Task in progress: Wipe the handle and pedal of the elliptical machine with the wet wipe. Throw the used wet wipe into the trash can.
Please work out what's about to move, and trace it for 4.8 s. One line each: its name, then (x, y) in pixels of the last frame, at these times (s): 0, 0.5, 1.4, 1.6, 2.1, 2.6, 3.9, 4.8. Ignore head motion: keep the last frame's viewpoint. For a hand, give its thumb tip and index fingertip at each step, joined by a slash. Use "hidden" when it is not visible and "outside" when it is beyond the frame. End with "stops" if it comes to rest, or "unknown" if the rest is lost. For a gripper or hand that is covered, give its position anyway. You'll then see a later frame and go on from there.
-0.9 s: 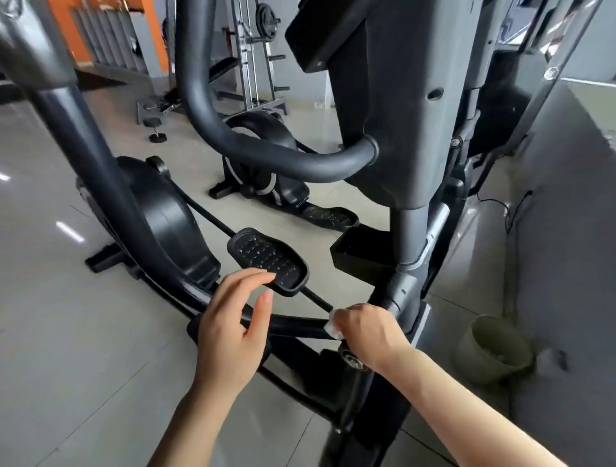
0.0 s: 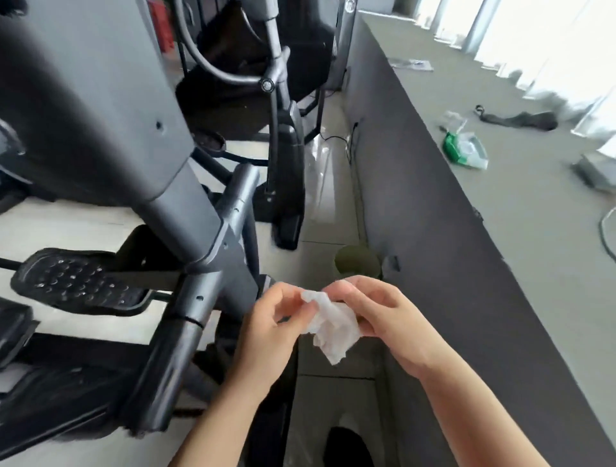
white wet wipe: (332, 325) (449, 233) (412, 122) (423, 115) (453, 106) (452, 116) (446, 120) (364, 182)
left hand: (317, 304)/(316, 305) (436, 226)/(425, 217) (413, 114)/(422, 102) (422, 105)/(427, 97) (446, 97)/(448, 96) (448, 114)/(456, 106) (447, 116)/(462, 112) (360, 185)/(369, 181)
right hand: (333, 287)/(322, 299) (460, 215)/(462, 216) (418, 107)/(427, 120) (429, 112)/(431, 109) (465, 98)/(465, 93) (460, 118)/(461, 117) (448, 126)/(452, 122) (367, 182)/(368, 178)

